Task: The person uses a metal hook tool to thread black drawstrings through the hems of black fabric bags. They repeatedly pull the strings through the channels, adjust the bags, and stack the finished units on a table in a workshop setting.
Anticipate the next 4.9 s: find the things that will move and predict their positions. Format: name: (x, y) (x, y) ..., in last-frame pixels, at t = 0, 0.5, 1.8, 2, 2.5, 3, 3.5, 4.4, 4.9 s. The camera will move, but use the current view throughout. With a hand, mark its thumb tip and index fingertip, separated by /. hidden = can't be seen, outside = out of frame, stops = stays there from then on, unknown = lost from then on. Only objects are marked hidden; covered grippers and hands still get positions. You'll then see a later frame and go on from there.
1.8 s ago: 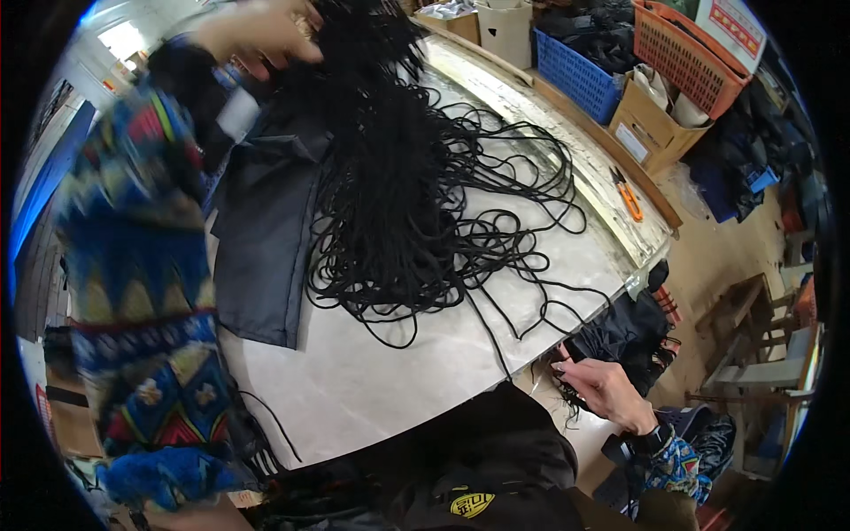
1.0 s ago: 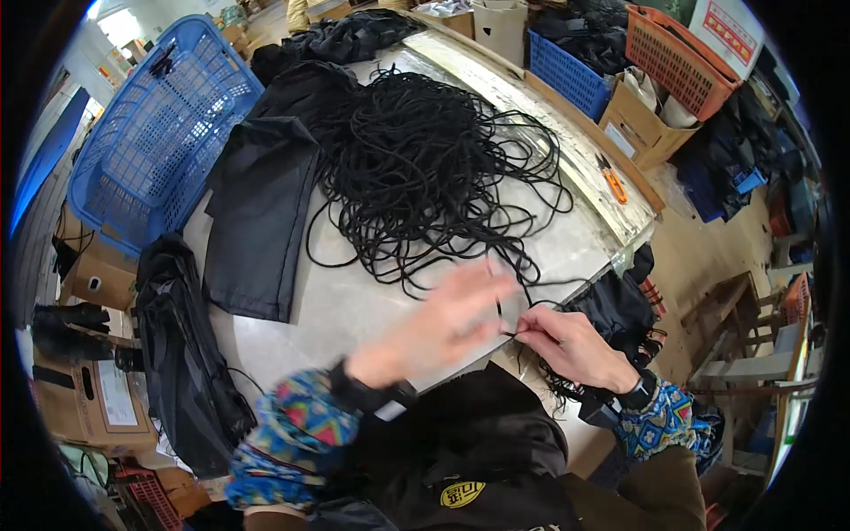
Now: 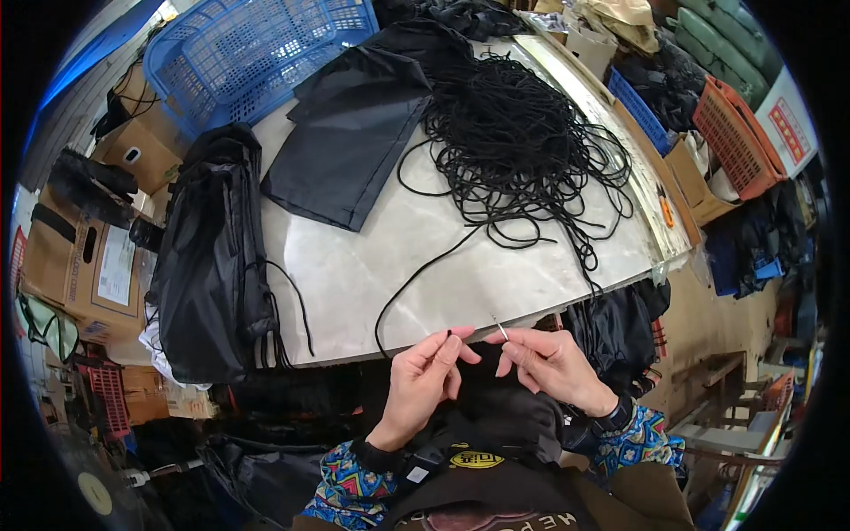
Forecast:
thin metal hook tool: (507, 337) (475, 369) (554, 349) (501, 330) (462, 336) (469, 334) (457, 347) (479, 322) (304, 195)
black fabric bag: (352, 143) (352, 143) (362, 150) (411, 194) (410, 222) (408, 220) (406, 225) (398, 207) (446, 188)
black drawstring: (405, 285) (400, 293) (538, 290) (536, 284) (538, 287) (546, 291) (546, 295) (470, 318) (292, 186)
left hand: (455, 341)/(470, 331) (455, 362)/(462, 357) (394, 237)/(386, 206) (438, 325)/(432, 292) (415, 339)/(422, 347) (417, 335)/(427, 335) (436, 340)/(442, 342) (378, 291)/(391, 310) (451, 299)/(462, 298)
right hand: (508, 348)/(489, 340) (486, 377)/(469, 387) (558, 358)/(538, 366) (509, 340)/(497, 335) (449, 352)/(459, 343) (469, 346)/(477, 345) (462, 361)/(473, 360) (533, 347)/(531, 335) (492, 331)/(493, 320)

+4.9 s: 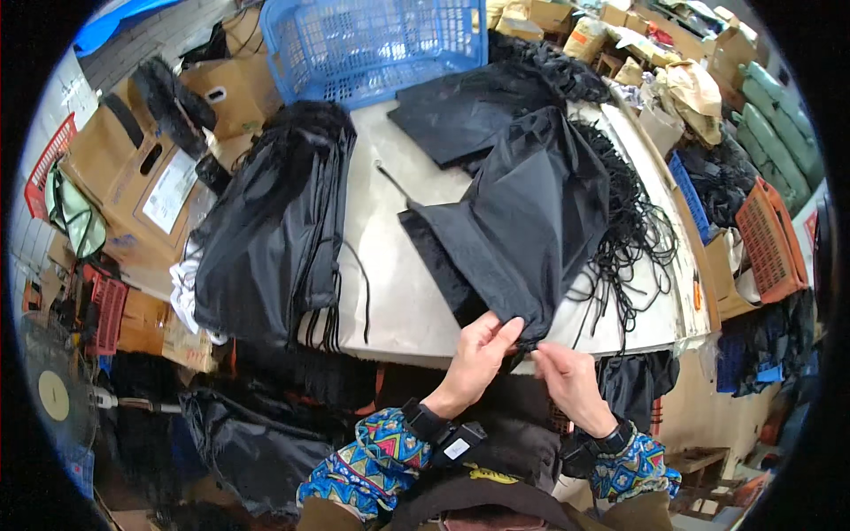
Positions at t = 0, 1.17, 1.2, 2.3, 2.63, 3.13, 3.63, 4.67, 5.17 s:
thin metal hook tool: (401, 192) (550, 287) (551, 286) (591, 386) (536, 353) (548, 360) (528, 350) hidden (623, 334)
black fabric bag: (521, 226) (477, 203) (477, 202) (479, 223) (481, 205) (482, 220) (497, 213) (587, 232) (524, 233)
black drawstring: (390, 181) (547, 325) (547, 325) (586, 327) (494, 339) (543, 356) (541, 336) (764, 392) (529, 323)
left hand: (514, 321)/(521, 323) (527, 288)/(529, 295) (526, 286)/(528, 294) (498, 331)/(496, 342) (442, 296)/(441, 312) (482, 313)/(482, 339) (499, 310)/(502, 330) (522, 323)/(525, 320) (470, 333)/(453, 310)
right hand: (539, 358)/(540, 349) (554, 281)/(546, 285) (550, 282)/(544, 288) (522, 366)/(524, 353) (547, 365)/(548, 353) (567, 376)/(566, 362) (549, 362)/(546, 362) unknown

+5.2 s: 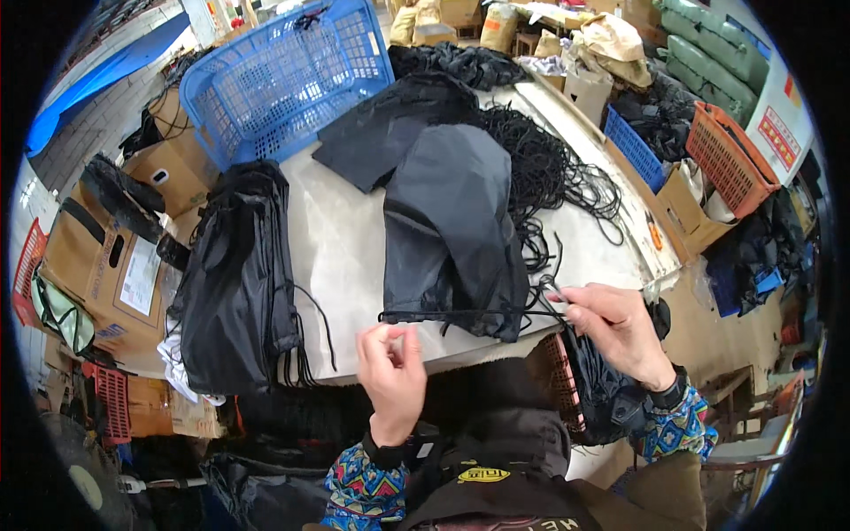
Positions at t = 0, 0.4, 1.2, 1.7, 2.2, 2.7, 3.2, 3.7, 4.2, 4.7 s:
thin metal hook tool: (564, 300) (650, 213) (523, 276) (544, 224) (487, 274) (502, 372) (483, 298) (607, 292) (633, 247) (506, 325)
black fabric bag: (449, 232) (457, 245) (412, 239) (308, 305) (341, 278) (379, 247) (404, 243) (393, 224) (387, 235) (387, 235)
black drawstring: (465, 313) (584, 230) (376, 346) (415, 282) (393, 329) (368, 383) (341, 351) hidden hidden hidden
black drawstring: hidden hidden hidden hidden hidden hidden hidden (594, 270) (532, 305) (544, 310)
left hand: (423, 336)/(402, 319) (403, 349)/(403, 348) (332, 314)/(328, 297) (226, 347)/(246, 325) (252, 317)/(257, 308) (304, 260)/(310, 253) (319, 310)/(321, 292) (353, 308)/(353, 282) (478, 336)/(491, 348) (459, 367)/(475, 371)
right hand: (570, 313)/(560, 297) (654, 227)/(647, 211) (532, 287)/(528, 271) (554, 226)/(555, 227) (502, 284)/(496, 270) (507, 386)/(500, 360) (509, 303)/(506, 287) (600, 302)/(611, 298) (607, 253)/(609, 254) (507, 373)/(480, 338)

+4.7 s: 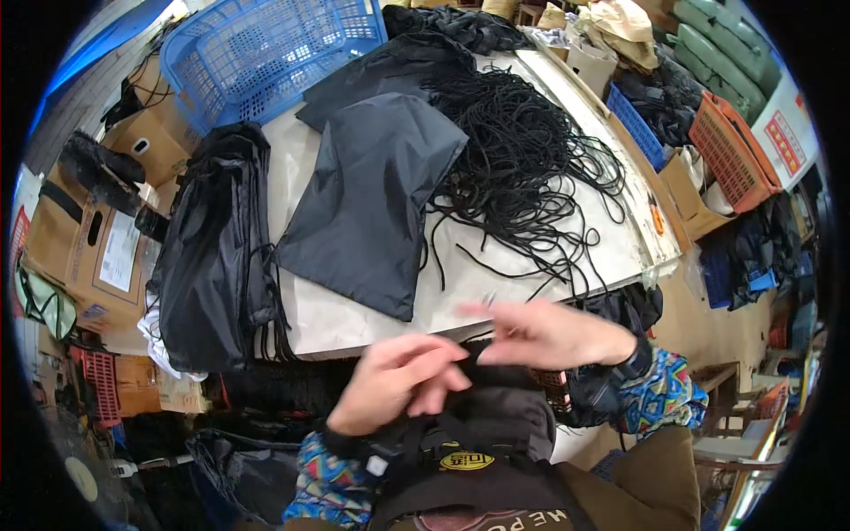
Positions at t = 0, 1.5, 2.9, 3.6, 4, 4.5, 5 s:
thin metal hook tool: (494, 305) (463, 352) (434, 303) (448, 326) (441, 320) (480, 313) (483, 307)
black fabric bag: (369, 199) (369, 199) (373, 208) (356, 214) (360, 210) (350, 216) (384, 185)
black drawstring: (538, 292) (445, 344) (525, 290) (523, 293) (526, 290) (465, 306) (474, 302)
left hand: (441, 352)/(459, 356) (440, 352)/(454, 337) (395, 305)/(407, 325) (389, 298)/(395, 310) (399, 297)/(407, 309) (368, 275)/(389, 289) (408, 271)/(427, 282)
right hand: (494, 360)/(465, 319) (480, 362)/(471, 365) (435, 328)/(440, 316) (451, 330)/(460, 328) (447, 328)/(441, 312) (516, 330)/(506, 313) (506, 319)/(500, 314)

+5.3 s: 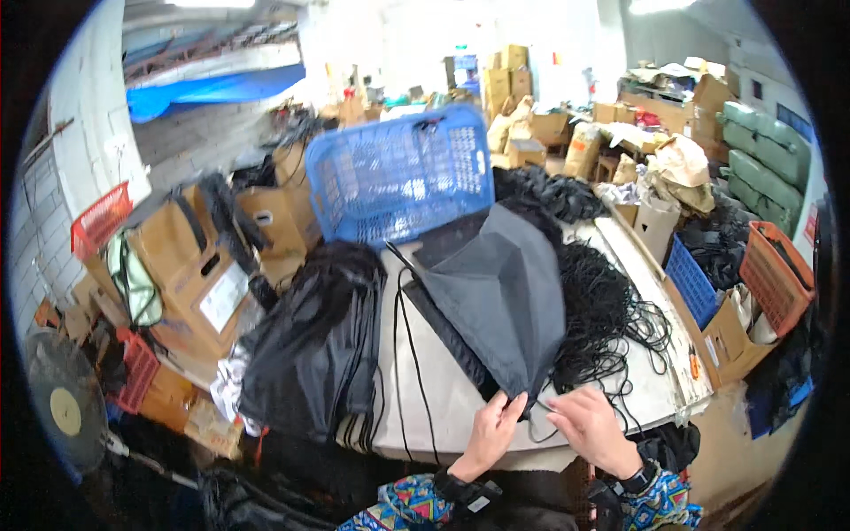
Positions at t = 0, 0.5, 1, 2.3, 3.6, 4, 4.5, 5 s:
thin metal hook tool: (402, 259) (674, 363) (663, 415) (506, 426) (537, 444) (422, 347) (594, 383) hidden
black fabric bag: (498, 299) (561, 348) (479, 348) (467, 361) (484, 358) (508, 354) (557, 338) (547, 370)
black drawstring: (396, 252) (647, 381) (560, 421) (499, 438) (533, 450) (423, 369) (560, 408) (748, 420)
left hand: (521, 397)/(520, 400) (492, 427)/(496, 422) (452, 432)/(445, 435) (469, 425)/(474, 430) (519, 439)/(519, 450) (529, 436)/(530, 449) (526, 440)/(516, 442) (478, 426)/(465, 420)
right hand: (552, 419)/(554, 404) (669, 367)/(657, 363) (668, 404)/(659, 402) (504, 433)/(503, 437) (546, 450)/(542, 441) (550, 448)/(548, 448) (569, 368)/(576, 328) unknown

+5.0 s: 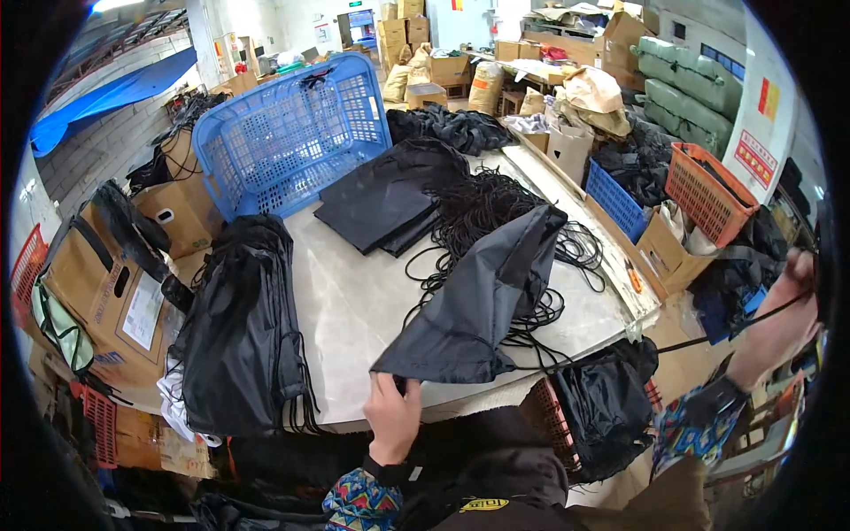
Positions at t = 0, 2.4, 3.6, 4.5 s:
tangled pile of black drawstrings: (481, 212) (481, 212) (540, 212) (511, 225)
thin metal hook tool: (805, 281) (530, 354) (576, 345) (520, 369)
black fabric bag: (471, 305) (237, 315) stops
black drawstring: hidden hidden (537, 308) (496, 329)
left hand: (414, 379)/(398, 375) (346, 421)/(342, 419) (490, 197)/(490, 182) (446, 389)/(456, 384)

